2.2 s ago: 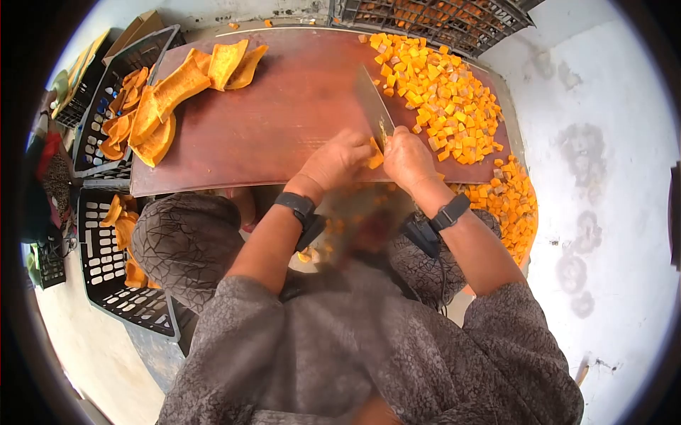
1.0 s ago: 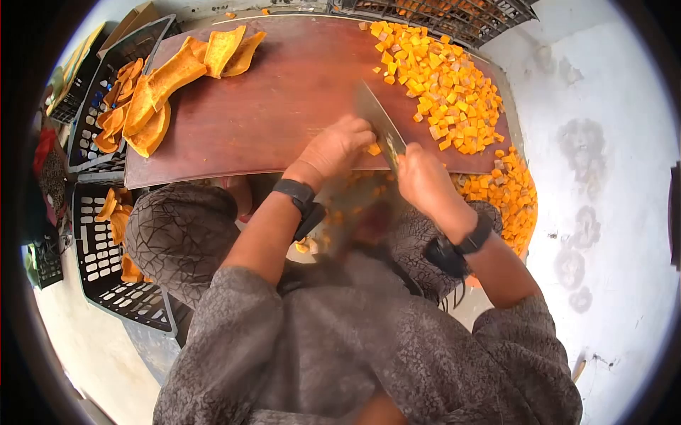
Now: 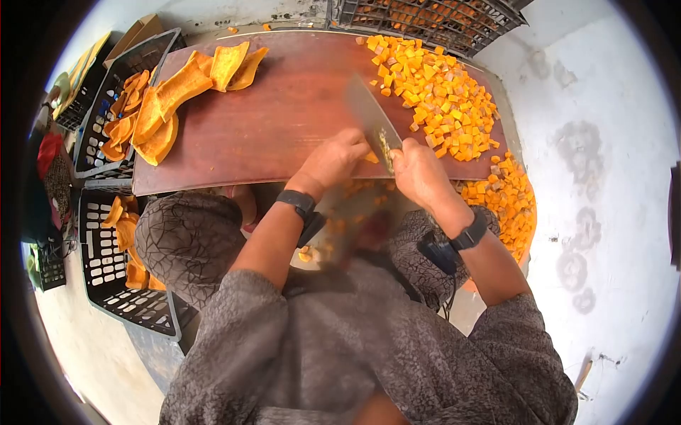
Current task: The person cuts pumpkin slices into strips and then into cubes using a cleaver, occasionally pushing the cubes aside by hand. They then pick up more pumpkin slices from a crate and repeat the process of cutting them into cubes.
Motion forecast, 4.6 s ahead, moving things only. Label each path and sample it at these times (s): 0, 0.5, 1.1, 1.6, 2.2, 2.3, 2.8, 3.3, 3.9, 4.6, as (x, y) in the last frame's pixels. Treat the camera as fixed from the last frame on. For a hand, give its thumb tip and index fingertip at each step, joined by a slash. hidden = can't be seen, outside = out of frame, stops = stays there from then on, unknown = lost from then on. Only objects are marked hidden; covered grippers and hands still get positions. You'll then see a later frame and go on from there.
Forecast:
steel cleaver: (375, 122) (374, 139) (359, 116) (357, 108) (421, 132) (420, 131) (429, 134) (421, 131) (414, 129) (401, 143)
pumpkin strip: hidden hidden hidden hidden hidden hidden hidden (342, 137) (390, 154) (387, 155)
left hand: (358, 156)/(370, 151) (355, 157)/(361, 155) (357, 156)/(362, 154) (357, 156)/(363, 151) (385, 164)/(405, 145) (388, 163)/(404, 150) (363, 127)/(361, 110) (346, 153)/(350, 135) (379, 158)/(393, 152) (382, 155)/(386, 150)
right hand: (395, 152)/(406, 156) (396, 170)/(404, 171) (377, 151)/(386, 152) (374, 144)/(383, 147) (426, 161)/(432, 171) (426, 162)/(434, 169) (430, 165)/(436, 171) (424, 167)/(432, 173) (421, 167)/(429, 172) (409, 183)/(418, 186)

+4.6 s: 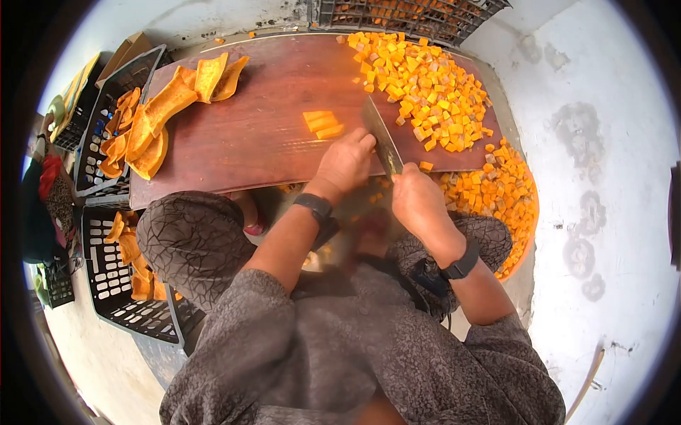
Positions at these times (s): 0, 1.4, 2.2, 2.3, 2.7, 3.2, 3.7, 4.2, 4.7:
steel cleaver: (383, 138) (375, 122) (378, 107) (378, 108) (378, 113) (372, 124) (398, 121) (383, 134) (377, 110)
pumpkin strip: (331, 132) (331, 132) (331, 132) (331, 132) (331, 132) (333, 131) (359, 135) (364, 144) (365, 146)
left hand: (367, 152)/(370, 146) (368, 160)/(365, 151) (372, 158)/(371, 154) (373, 161)/(378, 146) (367, 156)/(371, 150) (331, 142)/(328, 135) (355, 150)/(363, 138) (356, 152)/(365, 142) (355, 154)/(363, 144)
right hand: (395, 178)/(404, 180) (383, 157)/(388, 161) (383, 137)/(392, 143) (383, 139)/(391, 146) (387, 145)/(396, 149) (390, 158)/(401, 166) (408, 154)/(419, 159) (401, 168)/(413, 171) (386, 142)/(396, 144)

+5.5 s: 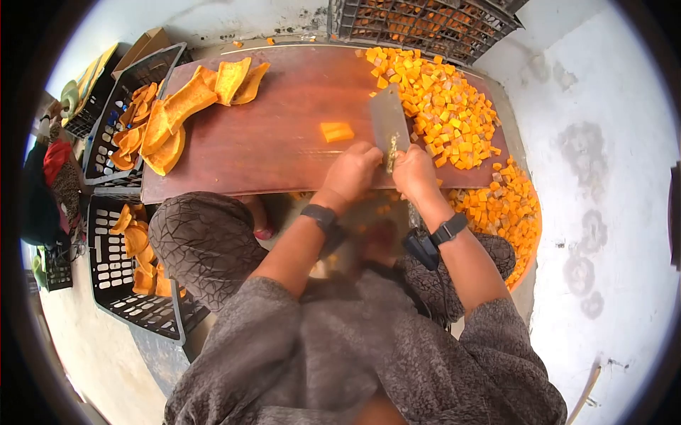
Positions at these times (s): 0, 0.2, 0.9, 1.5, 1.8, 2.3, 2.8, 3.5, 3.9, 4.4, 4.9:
steel cleaver: (389, 125) (397, 115) (397, 146) (402, 150) (403, 149) (401, 161) (404, 161) (405, 158) (406, 130) (393, 155) (394, 120)
pumpkin strip: (338, 135) (338, 135) (353, 142) (381, 159) (382, 157) (375, 162) stops
pumpkin strip: (334, 126) (334, 126) (344, 131) (377, 137) (381, 141) (373, 146) (314, 122) stops
left hand: (375, 164)/(377, 160) (373, 168)/(382, 157) (349, 148)/(349, 138) (374, 164)/(383, 147) (371, 154)/(379, 132) (372, 149)/(375, 141) (368, 149)/(369, 132) (367, 163)/(370, 153) stops
right hand: (397, 152)/(404, 157) (404, 141)/(413, 144) (409, 176)/(418, 183) (414, 180)/(424, 188) (415, 179)/(424, 189) (412, 197)/(418, 205) (415, 195)/(420, 203) (419, 186)/(421, 193) (420, 161)/(427, 169) (408, 189)/(419, 193) (403, 146)/(410, 151)

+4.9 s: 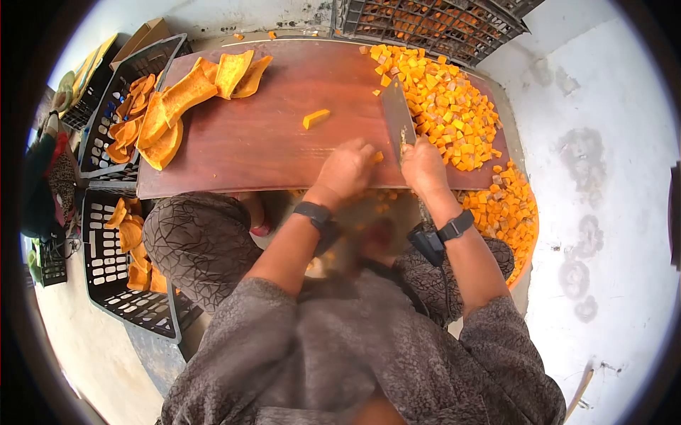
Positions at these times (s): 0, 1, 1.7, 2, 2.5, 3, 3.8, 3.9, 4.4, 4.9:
steel cleaver: (398, 119) (369, 117) (382, 118) (404, 113) (398, 139) (392, 135) (369, 121) (373, 108) (383, 137) (370, 112)
pumpkin strip: (316, 118) (316, 118) (316, 118) (320, 119) (327, 122) (369, 154) hidden hidden hidden hidden
left hand: (367, 165)/(375, 154) (368, 163)/(370, 157) (367, 160)/(368, 157) (336, 122)/(336, 107) (323, 126)/(320, 120) (363, 164)/(368, 152) (364, 162)/(366, 156) (361, 161)/(363, 156) stops
right hand: (406, 146)/(413, 151) (382, 150)/(391, 154) (387, 151)/(397, 153) (412, 143)/(415, 152) (410, 167)/(415, 171) (409, 170)/(416, 176) (387, 161)/(390, 158) (388, 148)/(394, 150) (399, 167)/(408, 170) (380, 145)/(385, 147)

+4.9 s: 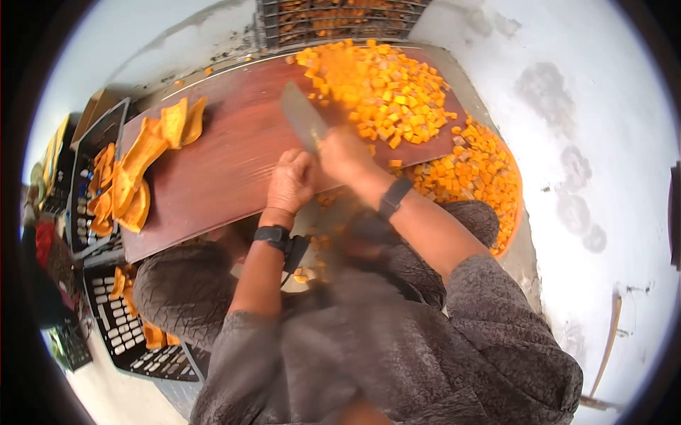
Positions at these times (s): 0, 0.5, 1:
steel cleaver: (304, 118) (411, 124) (424, 165)
left hand: (308, 169)/(311, 163) (311, 166)/(312, 150) (339, 164)/(326, 132)
right hand: (324, 146)/(330, 146) (414, 147)/(405, 155) (421, 181)/(409, 186)

